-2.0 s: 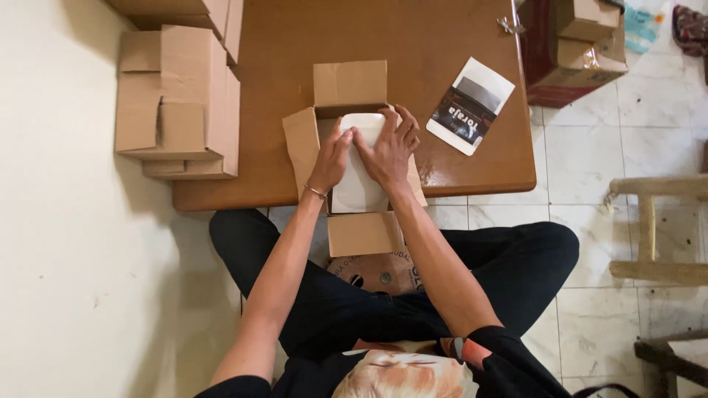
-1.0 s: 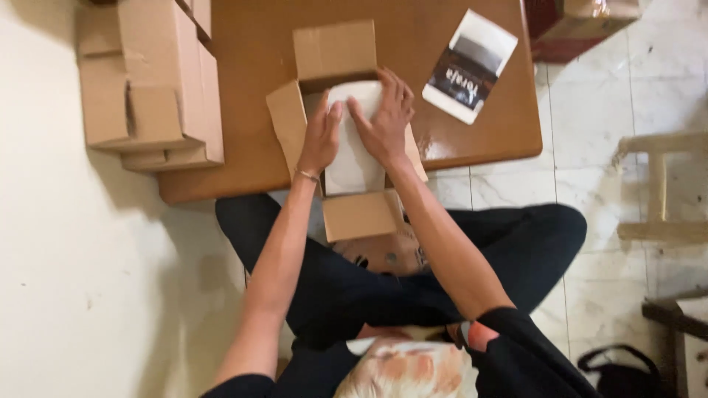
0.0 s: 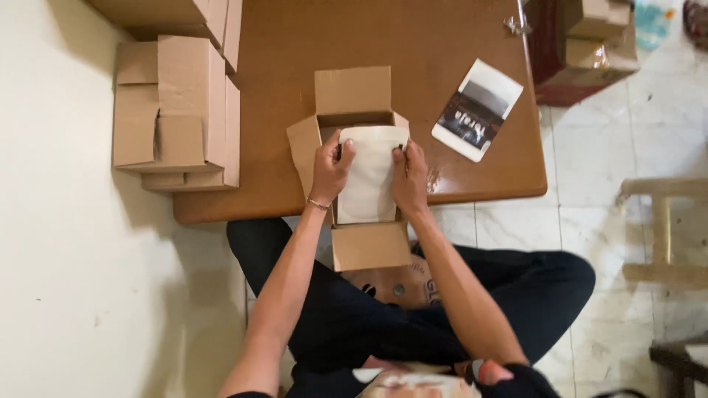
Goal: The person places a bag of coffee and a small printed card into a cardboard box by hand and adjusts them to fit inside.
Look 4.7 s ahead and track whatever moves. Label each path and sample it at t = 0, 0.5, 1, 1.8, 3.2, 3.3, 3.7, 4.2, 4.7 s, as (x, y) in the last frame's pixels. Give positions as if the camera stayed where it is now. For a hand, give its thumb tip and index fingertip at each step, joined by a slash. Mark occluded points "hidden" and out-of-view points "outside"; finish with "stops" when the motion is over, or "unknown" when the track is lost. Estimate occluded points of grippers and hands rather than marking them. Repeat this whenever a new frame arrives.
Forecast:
left hand: (348, 145)/(355, 143) (363, 144)/(360, 142) (357, 143)/(359, 146) (350, 150)/(357, 141) (373, 146)/(364, 148) (361, 146)/(361, 148) (352, 147)/(360, 147) (367, 145)/(360, 148) (358, 142)/(354, 144)

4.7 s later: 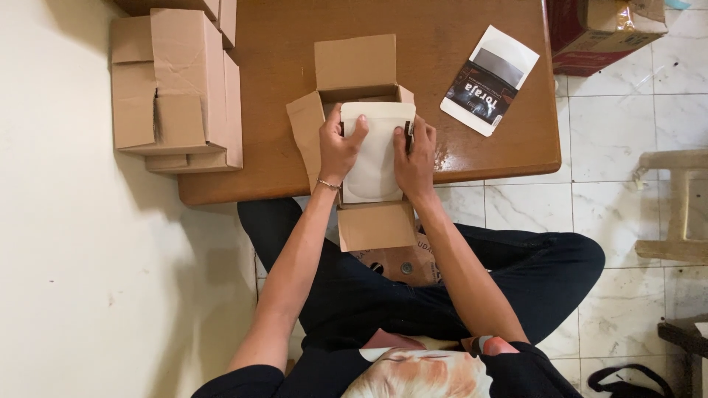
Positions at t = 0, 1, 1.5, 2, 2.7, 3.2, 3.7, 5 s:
left hand: (362, 120)/(357, 121) (385, 120)/(363, 117) (360, 121)/(355, 115) (385, 122)/(362, 122) (377, 119)/(361, 120) (389, 125)/(361, 117) (383, 120)/(361, 115) (398, 136)/(358, 108)
right hand: (398, 130)/(402, 117) (377, 144)/(397, 124) (379, 143)/(395, 124) (378, 144)/(393, 124) (377, 144)/(393, 124) (378, 145)/(390, 122) (377, 145)/(387, 120) (384, 144)/(386, 120)

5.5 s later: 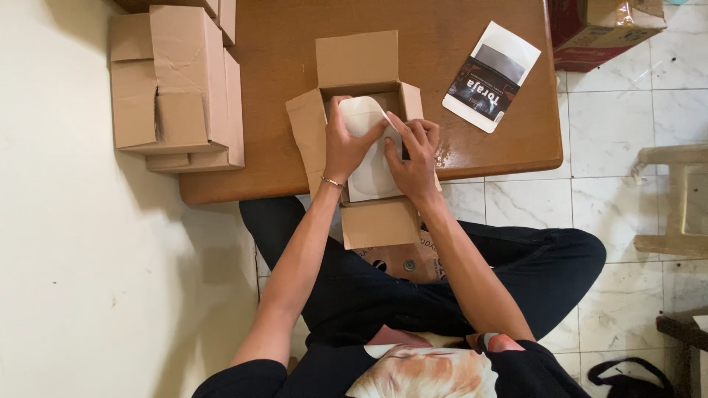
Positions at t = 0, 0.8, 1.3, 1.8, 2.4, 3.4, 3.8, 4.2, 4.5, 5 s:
left hand: (392, 122)/(357, 100) (391, 115)/(355, 96) (392, 121)/(356, 102) (354, 112)/(361, 111) (363, 116)/(356, 108) (360, 119)/(353, 120) (346, 114)/(351, 118) (344, 115)/(350, 115) (342, 115)/(350, 114) (349, 115)/(351, 106)
right hand: (387, 138)/(387, 113) (382, 128)/(379, 98) (384, 129)/(383, 105) (390, 128)/(404, 128) (405, 114)/(399, 115) (393, 114)/(398, 123) (407, 114)/(400, 119) (403, 114)/(396, 117) stops

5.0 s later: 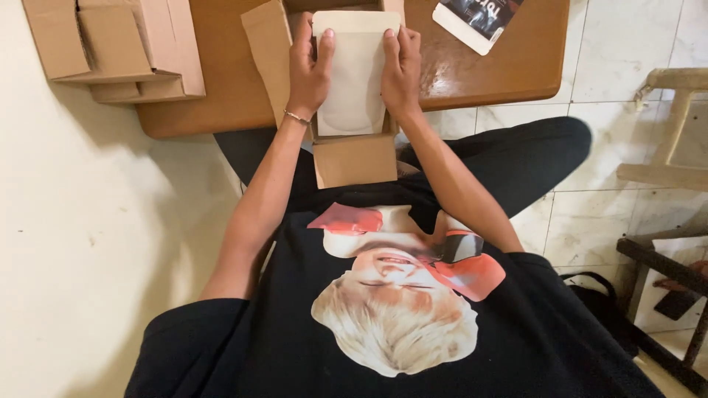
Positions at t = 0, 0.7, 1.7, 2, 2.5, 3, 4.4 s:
left hand: (329, 35)/(332, 22) (325, 35)/(327, 16) (331, 37)/(320, 12) (321, 29)/(331, 22) (330, 33)/(333, 23) (329, 38)/(321, 13) (332, 37)/(323, 14)

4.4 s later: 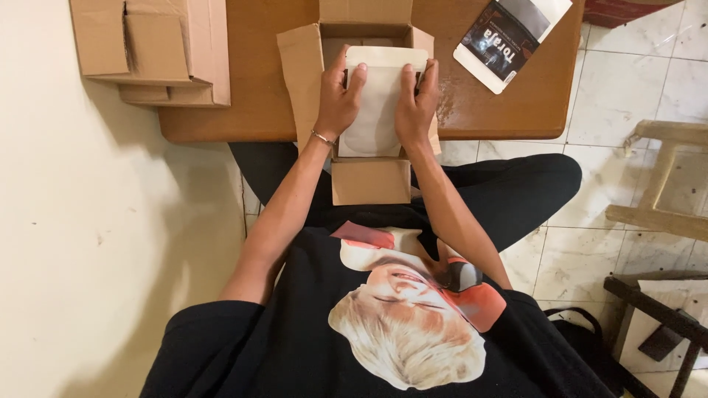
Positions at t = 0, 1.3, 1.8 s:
white coffee pouch: (378, 102) (379, 101) (369, 80)
left hand: (363, 68)/(356, 45) (365, 63)/(365, 67) (341, 62)/(354, 48)
right hand: (409, 70)/(408, 66) (386, 73)/(440, 48) (342, 117)/(378, 51)

